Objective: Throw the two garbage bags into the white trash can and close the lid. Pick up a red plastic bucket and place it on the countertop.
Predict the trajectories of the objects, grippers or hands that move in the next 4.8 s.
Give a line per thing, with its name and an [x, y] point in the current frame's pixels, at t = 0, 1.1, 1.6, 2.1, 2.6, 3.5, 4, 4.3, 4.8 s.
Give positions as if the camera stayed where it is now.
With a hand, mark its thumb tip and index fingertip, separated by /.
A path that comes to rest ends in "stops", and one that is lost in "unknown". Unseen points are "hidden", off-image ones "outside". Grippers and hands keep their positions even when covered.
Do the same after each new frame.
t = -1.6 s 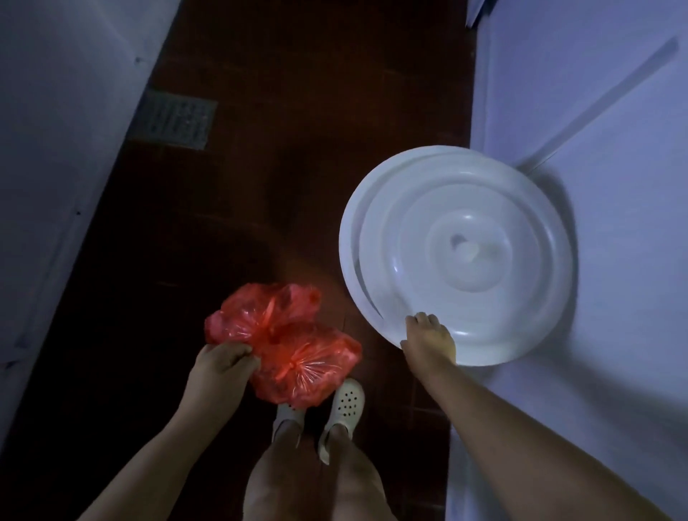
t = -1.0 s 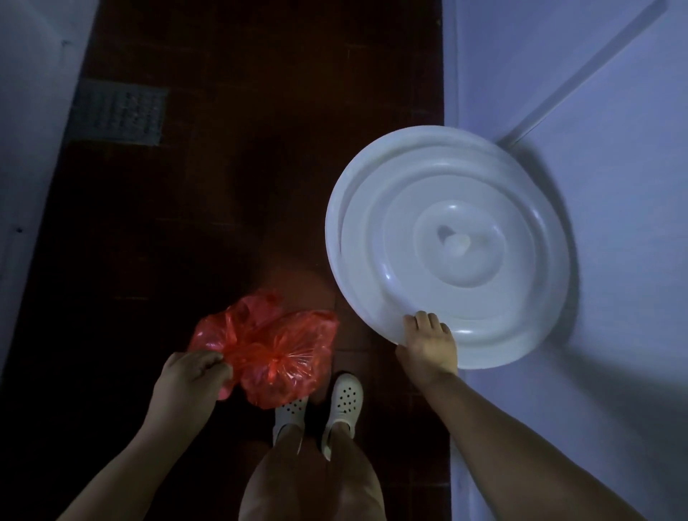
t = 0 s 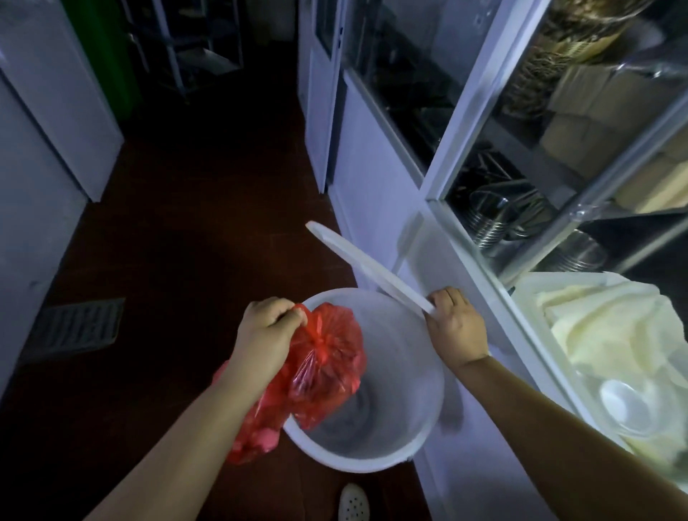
two red garbage bags: [301, 376] [350, 366] [340, 384] hidden hidden hidden hidden hidden hidden
white trash can lid: [372, 269] [363, 277] [362, 309] [354, 381] [355, 368] [348, 362] [320, 400] [320, 400] hidden
left hand: [299, 312]/[310, 321] [331, 377]/[336, 369] [298, 328]/[274, 303] [324, 423]/[337, 400] [297, 456]/[309, 450] [298, 430]/[308, 422] [183, 462]/[185, 444] outside unknown
right hand: [435, 321]/[436, 311] [420, 291]/[414, 288] [403, 324]/[400, 328] [380, 420]/[378, 422] [373, 482]/[365, 463] [364, 433]/[356, 426] [276, 407]/[267, 405] outside unknown

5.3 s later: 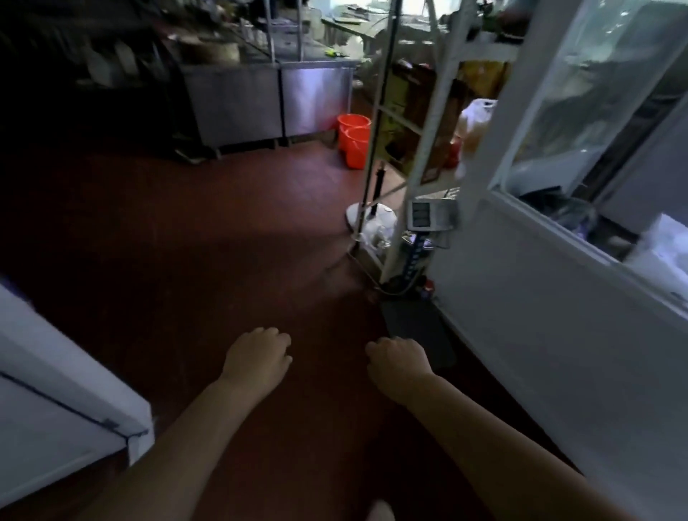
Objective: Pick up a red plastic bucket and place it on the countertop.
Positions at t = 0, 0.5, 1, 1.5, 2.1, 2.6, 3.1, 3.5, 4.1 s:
left hand: [293, 352]/[290, 346] [259, 209]/[255, 210] [232, 144]/[230, 145] [260, 100]/[259, 102] [275, 74]/[275, 75] [302, 65]/[302, 66] [331, 59]/[332, 61] [349, 72]/[349, 74] [352, 113]/[353, 115]
right hand: [368, 356]/[368, 351] [314, 205]/[314, 210] [276, 140]/[275, 143] [295, 107]/[297, 109] [303, 83]/[305, 85] [321, 73]/[324, 76] [351, 68]/[352, 71] [368, 79]/[368, 82] [374, 118]/[375, 120]

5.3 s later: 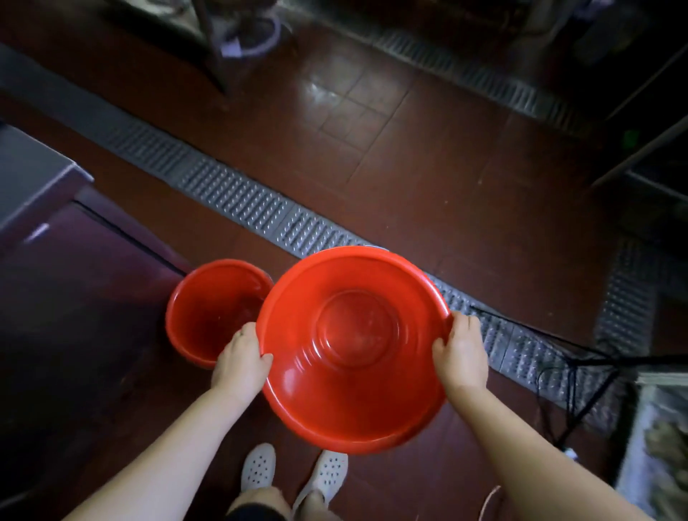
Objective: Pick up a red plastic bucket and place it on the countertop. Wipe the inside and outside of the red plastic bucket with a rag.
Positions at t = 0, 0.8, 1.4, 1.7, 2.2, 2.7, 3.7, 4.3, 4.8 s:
red plastic bucket: [354, 348] [303, 165] [153, 27] outside outside outside outside outside outside
left hand: [269, 353]/[259, 331] [192, 132]/[178, 116] outside outside outside outside outside outside outside
right hand: [443, 343]/[449, 324] [376, 61]/[378, 37] outside outside outside outside outside outside outside

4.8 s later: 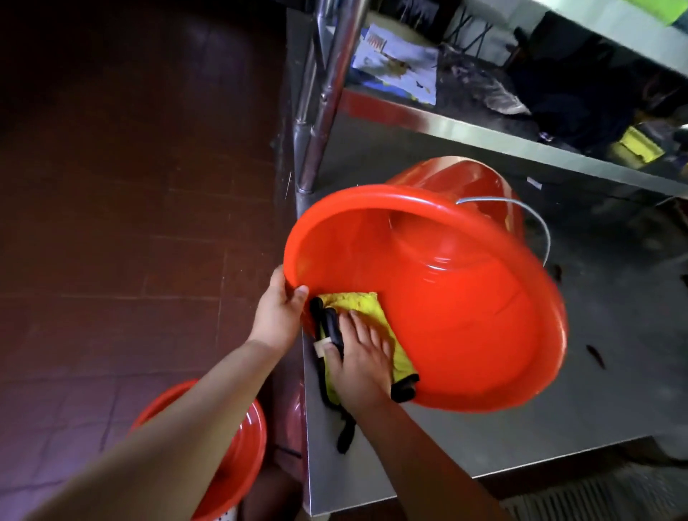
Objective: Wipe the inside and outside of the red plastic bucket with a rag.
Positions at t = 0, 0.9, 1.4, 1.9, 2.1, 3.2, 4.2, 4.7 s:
red plastic bucket: [430, 285] [444, 264] [443, 277] [450, 280] [463, 297] [443, 285] [443, 284] [455, 290]
yellow and black rag: [360, 349] [391, 297] [371, 313] [405, 289] [384, 314] [392, 293] [397, 290] [362, 337]
left hand: [303, 287]/[297, 266] [318, 281]/[321, 270] [303, 278]/[303, 273] [316, 315]/[314, 296] [324, 324]/[321, 303] [305, 323]/[308, 306] [305, 321]/[308, 311] [308, 314]/[309, 305]
right hand: [327, 342]/[342, 312] [374, 271]/[382, 252] [349, 290]/[359, 266] [379, 266]/[390, 246] [364, 287]/[380, 265] [364, 270]/[378, 250] [373, 268]/[384, 248] [342, 315]/[351, 289]

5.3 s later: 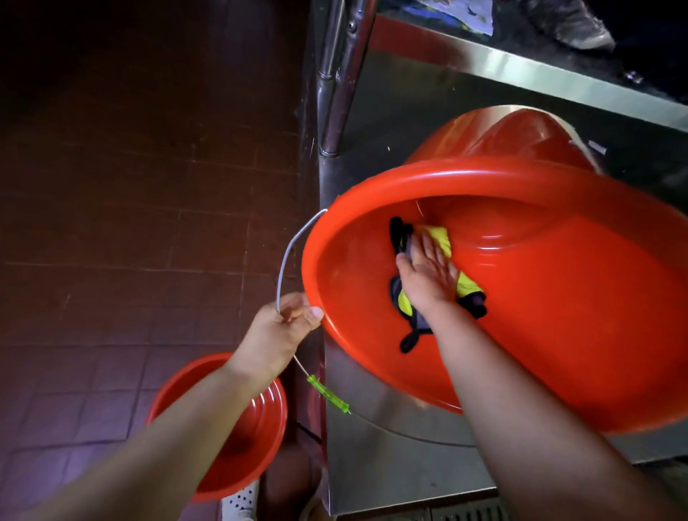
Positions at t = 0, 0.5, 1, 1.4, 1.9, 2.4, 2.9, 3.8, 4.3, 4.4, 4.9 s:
red plastic bucket: [501, 271] [509, 275] [484, 259] [495, 270] [498, 260] [507, 280] [520, 288] [537, 324] [532, 312] stops
yellow and black rag: [430, 279] [394, 311] [432, 274] [357, 331] [444, 273] [374, 333] [450, 284] [446, 305] [446, 302] [423, 324] [448, 301]
left hand: [320, 309]/[324, 312] [319, 277]/[317, 269] [291, 282]/[289, 263] [299, 278]/[298, 260] [316, 227]/[318, 204] [317, 292]/[319, 286] [331, 249]/[327, 228] [354, 273]/[334, 266] [351, 316]/[341, 297] [350, 313]/[344, 297] [351, 264]/[340, 244]
right hand: [401, 254]/[415, 230] [368, 284]/[381, 255] [404, 251]/[410, 226] [326, 316]/[341, 270] [419, 250]/[425, 226] [342, 316]/[357, 273] [426, 262]/[434, 239] [425, 280]/[434, 254] [421, 274]/[433, 247] [398, 299]/[412, 267] [424, 279]/[429, 253]

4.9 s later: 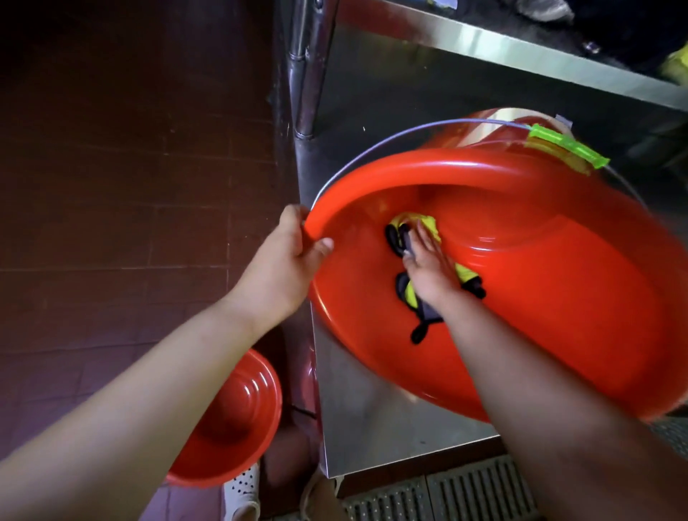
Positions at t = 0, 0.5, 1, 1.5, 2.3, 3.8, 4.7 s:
red plastic bucket: [503, 271] [492, 264] [483, 246] [478, 243] [473, 246] [486, 263] [489, 252]
yellow and black rag: [429, 273] [402, 286] [399, 283] [407, 271] [424, 261] [365, 333] [384, 298]
left hand: [332, 236]/[321, 218] [319, 292]/[326, 276] [303, 260]/[304, 259] [311, 290]/[313, 271] [302, 260]/[306, 253] [314, 305]/[305, 280] [316, 298]/[312, 270]
right hand: [406, 253]/[409, 228] [376, 266]/[384, 237] [373, 262]/[376, 234] [380, 250]/[385, 221] [401, 241]/[403, 215] [337, 323]/[343, 275] [357, 272]/[371, 238]

